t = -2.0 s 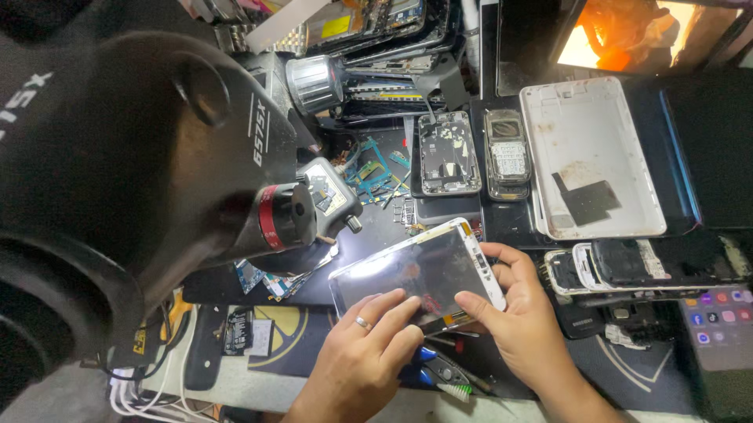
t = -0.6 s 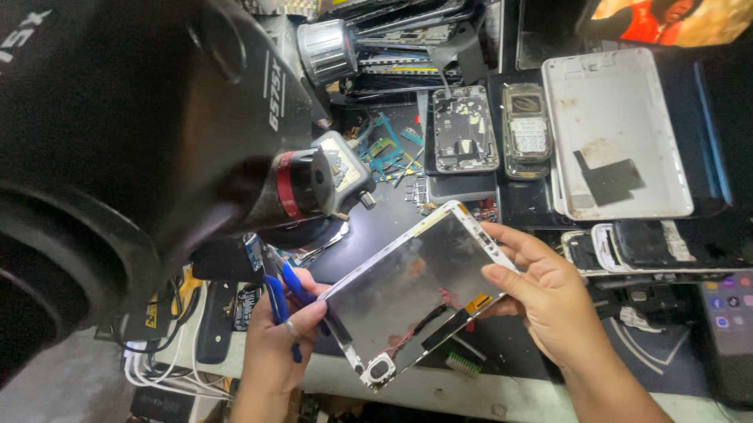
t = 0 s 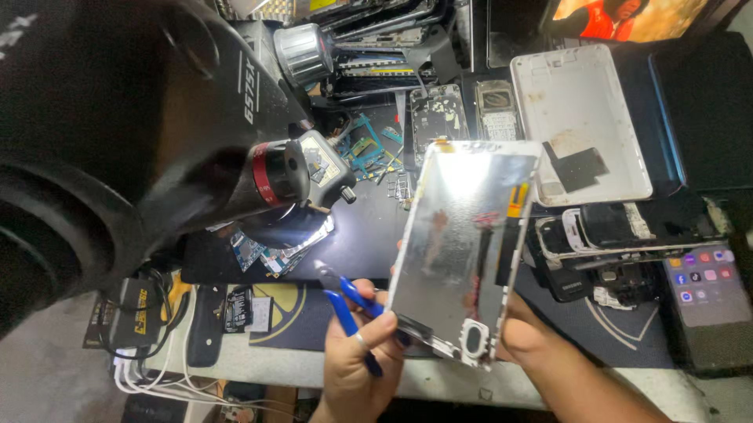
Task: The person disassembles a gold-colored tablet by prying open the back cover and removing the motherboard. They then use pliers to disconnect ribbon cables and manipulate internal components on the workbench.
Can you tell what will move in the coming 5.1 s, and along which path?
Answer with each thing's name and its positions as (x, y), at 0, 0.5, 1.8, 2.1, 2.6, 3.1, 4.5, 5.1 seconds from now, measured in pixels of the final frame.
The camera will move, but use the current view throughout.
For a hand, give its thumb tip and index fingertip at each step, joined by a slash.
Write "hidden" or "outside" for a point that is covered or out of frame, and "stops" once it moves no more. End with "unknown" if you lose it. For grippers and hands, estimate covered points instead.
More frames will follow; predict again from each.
white-framed tablet screen assembly: (464, 249) (559, 151) (580, 113) (575, 116) stops
blue-handled cutting pliers: (349, 305) (377, 304) (413, 338) (398, 275) (367, 252) (376, 248) (357, 230) (357, 230)
blue tablet motherboard: (259, 250) (259, 250) (259, 250) (259, 250) (259, 250) (240, 242) (420, 234) (422, 234)
left hand: (389, 319)/(370, 286) (427, 323)/(422, 304) (434, 346)/(425, 321) (407, 296)/(387, 256) (328, 264)/(313, 259) (234, 262)/(233, 252) (381, 288)/(387, 261) (384, 282)/(385, 264)
right hand: (487, 300)/(434, 258) (570, 260)/(537, 171) (535, 181)/(605, 117) (529, 175)/(586, 111) (391, 274)/(388, 254) (400, 269)/(395, 254) (449, 239)/(446, 198) (450, 237)/(448, 201)

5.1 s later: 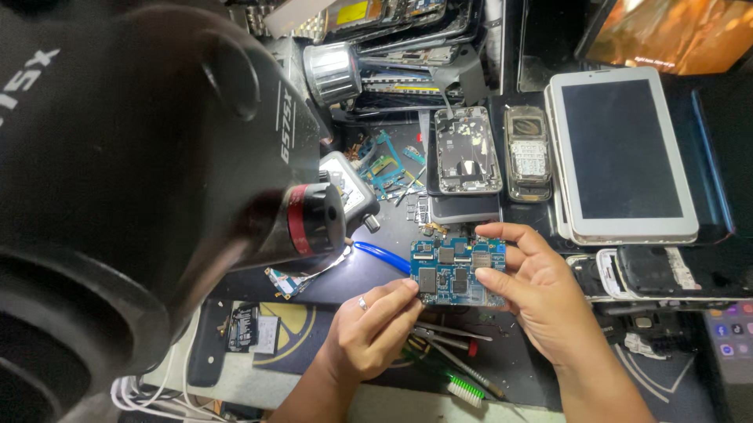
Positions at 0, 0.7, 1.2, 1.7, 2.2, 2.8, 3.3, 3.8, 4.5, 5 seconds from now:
blue tablet motherboard: (459, 271) (449, 276) (457, 268) (460, 270) (460, 271) (467, 275) (474, 236) (476, 234) (474, 239) (470, 244)
left hand: (410, 317)/(414, 299) (406, 311)/(409, 301) (400, 301)/(407, 292) (406, 301)/(410, 290) (406, 303)/(411, 288) (415, 296)/(410, 290) (422, 269)/(421, 240) (424, 270)/(421, 246) (448, 300)/(447, 290) (459, 317)/(471, 301)
right hand: (482, 271)/(480, 231) (492, 260)/(478, 234) (500, 257)/(487, 231) (497, 260)/(486, 232) (497, 259)/(486, 232) (513, 248)/(486, 233) (521, 239)/(516, 248) (528, 235)/(515, 244) (522, 247)/(492, 229) (511, 252)/(489, 227)

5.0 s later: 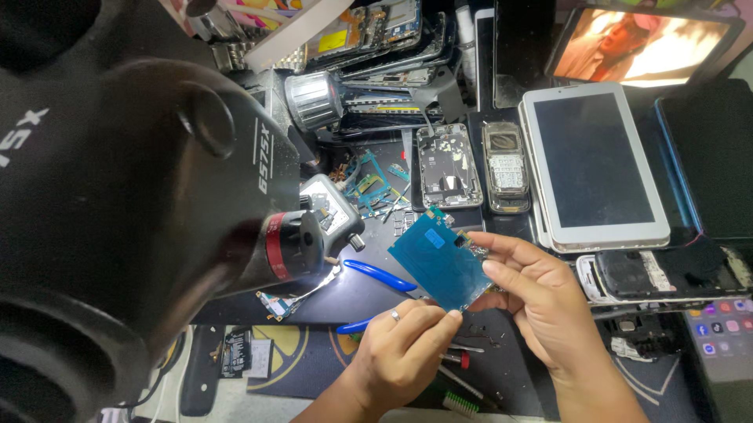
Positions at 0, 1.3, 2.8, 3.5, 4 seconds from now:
left hand: (444, 332)/(454, 316) (420, 299)/(405, 286) (406, 294)/(394, 268) (411, 298)/(410, 283) (426, 314)/(422, 309)
right hand: (492, 264)/(471, 241) (492, 262)/(486, 252) (498, 255)/(483, 252) (466, 289)/(476, 221) (485, 263)/(485, 235)

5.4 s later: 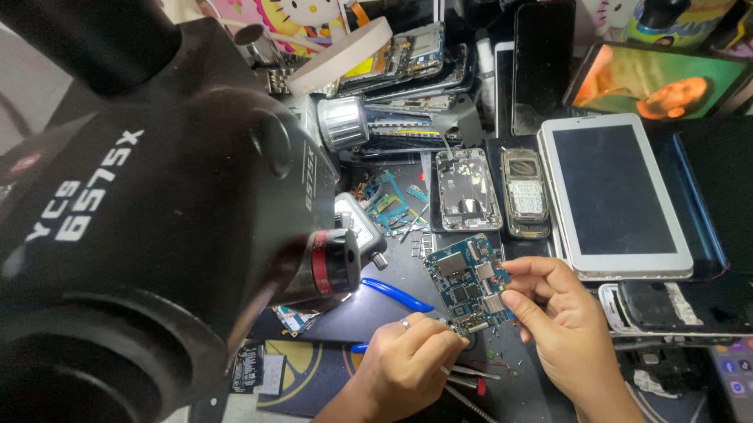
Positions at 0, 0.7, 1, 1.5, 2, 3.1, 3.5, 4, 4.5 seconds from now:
blue tablet motherboard: (471, 283) (471, 284) (470, 284) (474, 285) (460, 318) hidden hidden hidden hidden
left hand: (458, 348)/(457, 346) (461, 349)/(456, 345) (458, 350)/(460, 345) (458, 349)/(462, 344) (452, 371)/(459, 367) (331, 305)/(340, 285) (392, 336)/(397, 323) (413, 325)/(416, 316) (535, 298)/(536, 291)
right hand: (508, 297)/(508, 269) (510, 291)/(504, 266) (518, 288)/(503, 265) (519, 287)/(503, 266) (500, 303)/(480, 285) (429, 362)/(436, 356) (429, 366)/(428, 348) (417, 369)/(439, 366) (573, 267)/(632, 226)

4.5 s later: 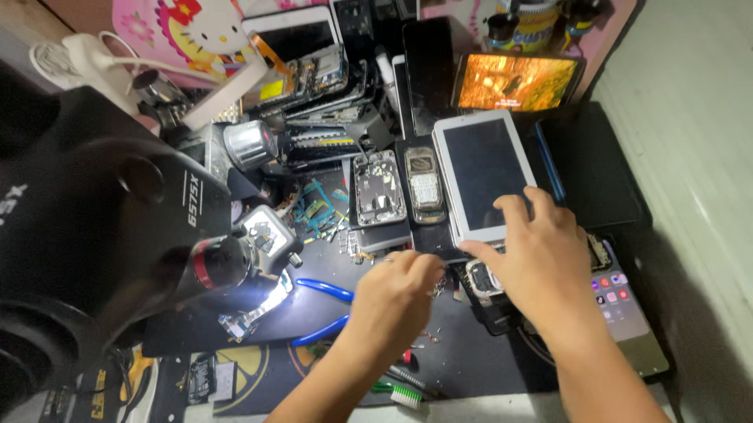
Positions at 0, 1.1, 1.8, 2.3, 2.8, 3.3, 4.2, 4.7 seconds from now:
white-framed tablet screen assembly: (489, 174) (501, 158) (509, 152) (491, 170) (488, 173) (492, 182) stops
gold tablet with white front: hidden (464, 165) (471, 175) (402, 235) (393, 275) (407, 295) (389, 246) (392, 260)
white tablet back cover: hidden (475, 162) (488, 152) hidden hidden hidden hidden hidden
left hand: (434, 273)/(434, 268) (476, 237)/(472, 213) (445, 210)/(446, 191) (348, 317)/(349, 285) (340, 356)/(342, 328) (362, 385)/(356, 364) (348, 327)/(341, 281) (356, 334)/(343, 293)
right hand: (464, 243)/(503, 203) (482, 221)/(519, 180) (509, 207)/(534, 177) (474, 239)/(505, 199) (470, 253)/(500, 212) (445, 298)/(466, 255) (436, 259)/(435, 222) (436, 272)/(438, 236)

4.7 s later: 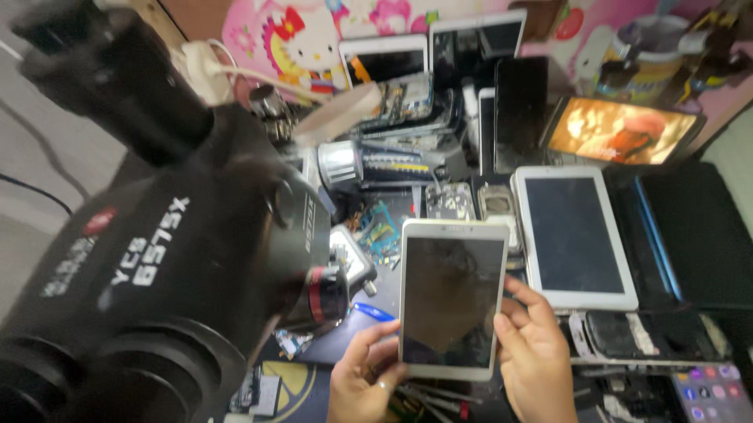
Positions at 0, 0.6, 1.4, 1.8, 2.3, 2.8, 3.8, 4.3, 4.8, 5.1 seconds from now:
blue-handled cutting pliers: (374, 313) (374, 313) (374, 313) (374, 313) (374, 313) (374, 313) (399, 346) (414, 289) (387, 251) (392, 265)
gold tablet with white front: (452, 298) (450, 301) (473, 328) (475, 331) (469, 331) (469, 329) (541, 310) (628, 286) (556, 301) (536, 310)
left hand: (404, 370)/(395, 324) (401, 372)/(398, 324) (387, 375)/(392, 364) (397, 381)/(412, 364) (393, 376)/(410, 360) (391, 369)/(408, 362) (402, 372)/(391, 354) (417, 337)/(421, 294) (394, 277)/(393, 247) (406, 361)/(415, 343)
right hand: (500, 319)/(504, 281) (498, 316)/(503, 279) (564, 360)/(521, 288) (563, 323)/(507, 285) (578, 310)/(500, 279) (569, 305)/(499, 278) (618, 358)/(598, 290) (717, 359)/(678, 303) (644, 359)/(626, 289) (609, 353)/(588, 284)

